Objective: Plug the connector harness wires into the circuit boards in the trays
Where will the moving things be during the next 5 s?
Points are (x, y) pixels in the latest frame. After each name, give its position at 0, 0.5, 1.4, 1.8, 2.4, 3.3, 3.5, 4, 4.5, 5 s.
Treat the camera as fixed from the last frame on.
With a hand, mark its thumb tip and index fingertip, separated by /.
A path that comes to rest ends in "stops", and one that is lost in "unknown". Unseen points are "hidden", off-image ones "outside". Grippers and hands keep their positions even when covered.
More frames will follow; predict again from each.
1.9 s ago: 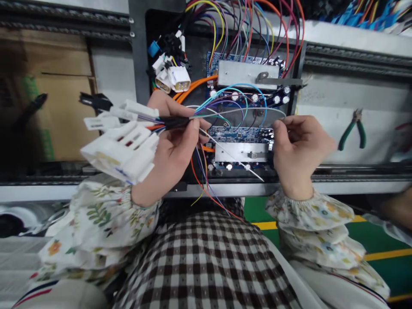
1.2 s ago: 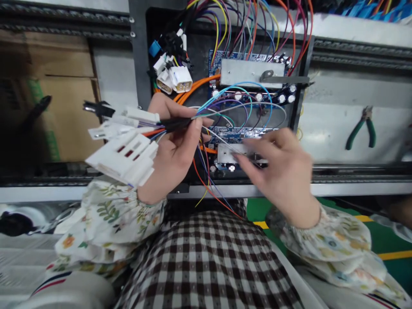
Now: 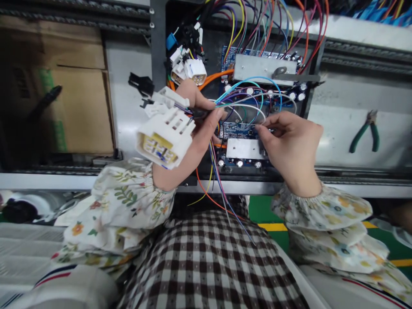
wire harness with several white connectors: (190, 116) (189, 116) (188, 117) (186, 114) (191, 120) (192, 116) (184, 112) (177, 110) (180, 112) (183, 113)
right hand: (259, 128)/(261, 129) (256, 146)/(255, 149) (238, 129)/(241, 132) (242, 147)/(242, 148) (244, 128)/(243, 126) (237, 145)/(241, 139) (270, 145)/(265, 142) (279, 128)/(279, 129) (255, 152)/(254, 149) (276, 123)/(278, 127)

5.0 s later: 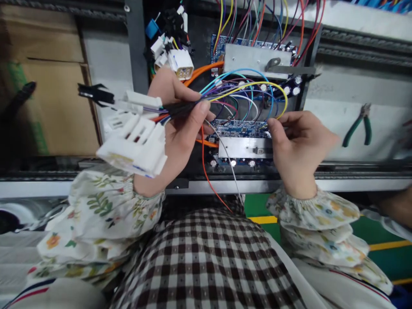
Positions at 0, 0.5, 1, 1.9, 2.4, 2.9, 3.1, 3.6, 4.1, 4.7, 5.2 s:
wire harness with several white connectors: (166, 112) (163, 111) (165, 111) (166, 113) (167, 111) (165, 109) (165, 107) (169, 107) (179, 111) (169, 103) (163, 107)
left hand: (211, 103)/(199, 103) (206, 101)/(196, 99) (210, 102)/(197, 100) (205, 105)/(196, 101) (203, 104)/(197, 104) (214, 100)/(207, 110) (213, 101)/(203, 104) (207, 99)/(200, 102) (208, 99)/(201, 100) (204, 96)/(203, 108) (204, 95)/(195, 94)
right hand: (269, 120)/(272, 124) (271, 122)/(273, 125) (308, 116)/(289, 137) (272, 124)/(272, 126) (276, 137)/(276, 135) (274, 122)/(274, 122) (273, 123)/(272, 123) (270, 126)/(270, 125) (273, 129)/(273, 128) (251, 124)/(255, 128) (306, 152)/(302, 149)

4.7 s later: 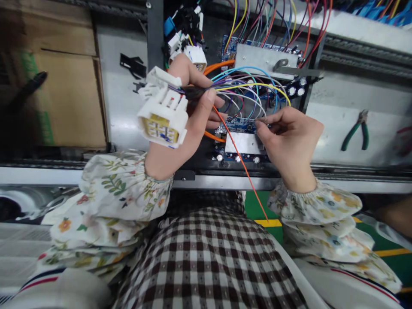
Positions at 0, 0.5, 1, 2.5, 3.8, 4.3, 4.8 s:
black tray with two circuit boards: (236, 86) (236, 86) (236, 86) outside hidden outside outside
black tray with two circuit boards: hidden hidden hidden hidden (3, 89) (97, 110) (232, 122)
left hand: (219, 88)/(215, 102) (218, 88)/(209, 87) unknown
right hand: (258, 121)/(261, 125) (309, 150)/(306, 147) (303, 132)/(304, 131) (323, 159)/(327, 145) (52, 91)/(90, 59) (186, 119)/(187, 64) unknown

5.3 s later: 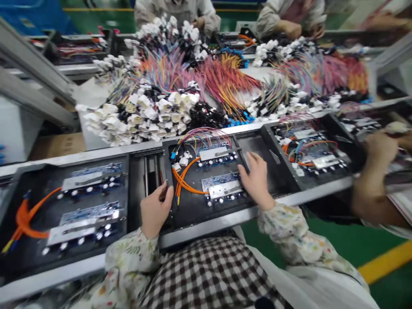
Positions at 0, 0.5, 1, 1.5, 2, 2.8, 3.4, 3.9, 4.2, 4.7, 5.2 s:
black tray with two circuit boards: (207, 176) (241, 165) (265, 165) (264, 157) stops
black tray with two circuit boards: (68, 210) (68, 210) (111, 202) (176, 190) (189, 184) stops
small wire harness with one white connector: hidden hidden hidden hidden hidden (115, 158) (125, 150) (126, 150) (130, 148) (131, 150) (133, 147)
right hand: (235, 171)/(237, 159) (208, 208)/(197, 197) (224, 204)/(215, 196) (213, 219)/(212, 216) (224, 211)/(219, 214) (167, 167)/(170, 166) (159, 155)/(166, 156) (165, 158)/(166, 158) (158, 163)/(162, 163) (166, 160)/(166, 160) (159, 160)/(162, 160)

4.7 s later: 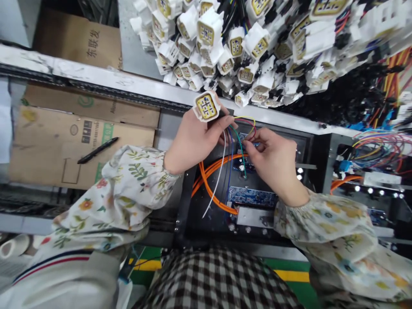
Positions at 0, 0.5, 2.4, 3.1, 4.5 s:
small wire harness with one white connector: (215, 112) (216, 105) hidden hidden (243, 117)
right hand: (245, 145)/(245, 145) (246, 148)/(250, 149) (249, 135)/(248, 136) (245, 138)/(248, 138) (286, 140)/(281, 140)

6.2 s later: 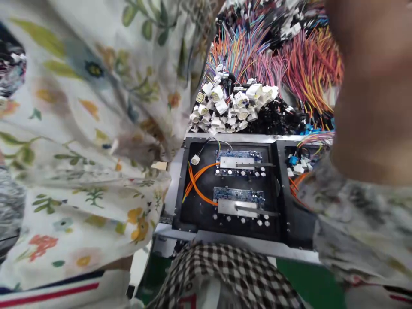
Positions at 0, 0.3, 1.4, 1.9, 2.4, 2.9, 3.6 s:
wire harness with white and black connectors: hidden (312, 81) hidden (200, 149) (203, 151) (202, 147) (202, 144)

